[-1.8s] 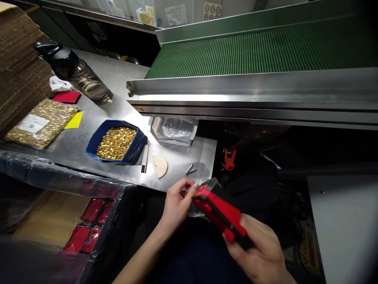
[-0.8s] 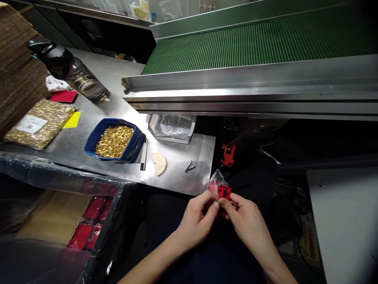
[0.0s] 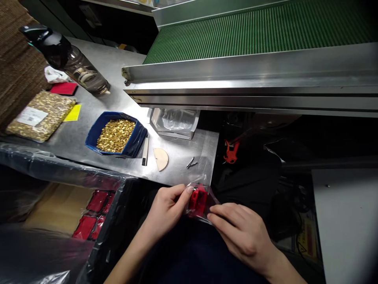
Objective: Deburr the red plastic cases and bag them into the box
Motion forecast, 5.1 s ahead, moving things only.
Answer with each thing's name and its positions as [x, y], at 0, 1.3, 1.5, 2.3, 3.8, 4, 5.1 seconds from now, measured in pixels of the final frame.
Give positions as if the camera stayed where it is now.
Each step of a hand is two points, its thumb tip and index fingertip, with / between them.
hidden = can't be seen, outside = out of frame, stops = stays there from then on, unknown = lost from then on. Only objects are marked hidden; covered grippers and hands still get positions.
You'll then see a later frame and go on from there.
red plastic case: [199, 202] [192, 226] [194, 229] [197, 225] [201, 205] [204, 202] [213, 201]
small clear plastic bag: [200, 200] [193, 222] [195, 225] [198, 222] [202, 204] [204, 199] [214, 204]
left hand: [191, 188]/[181, 205] [205, 212]/[211, 208] [207, 212]/[212, 211] [208, 208]/[206, 213] [214, 233]/[207, 187] [214, 215]/[205, 186] [202, 207]/[208, 212]
right hand: [221, 222]/[209, 218] [212, 210]/[200, 202] [211, 212]/[203, 208] [214, 220]/[202, 206] [211, 205]/[210, 210] [209, 198]/[211, 207] [209, 189]/[206, 189]

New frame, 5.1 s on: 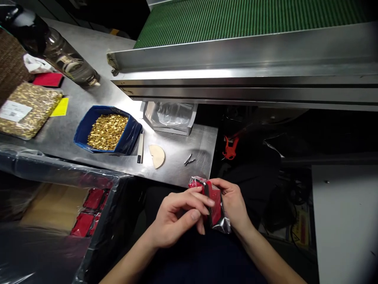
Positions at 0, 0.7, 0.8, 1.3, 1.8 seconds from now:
red plastic case: [211, 202] [192, 200] [191, 198] hidden [220, 236]
small clear plastic bag: [212, 205] [193, 200] [191, 198] hidden [222, 236]
left hand: [199, 211]/[205, 215] [173, 166]/[189, 167] [170, 167]/[182, 165] [212, 254]/[228, 275] [203, 237]/[208, 221]
right hand: [207, 189]/[204, 188] [197, 214]/[193, 217] [197, 209]/[194, 212] [202, 195]/[202, 199] [199, 214]/[194, 220]

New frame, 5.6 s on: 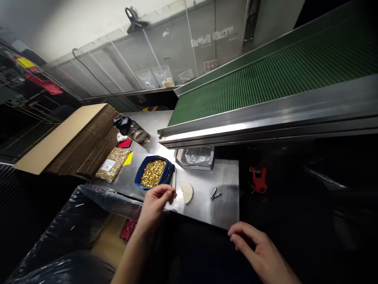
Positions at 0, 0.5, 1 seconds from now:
small brass insert: [175, 194] [223, 217] [228, 224]
left hand: [174, 189]/[173, 191] [225, 222]/[226, 225] [228, 216]/[225, 212]
right hand: [231, 236]/[229, 240] [228, 215]/[223, 217] [233, 223]/[229, 222]

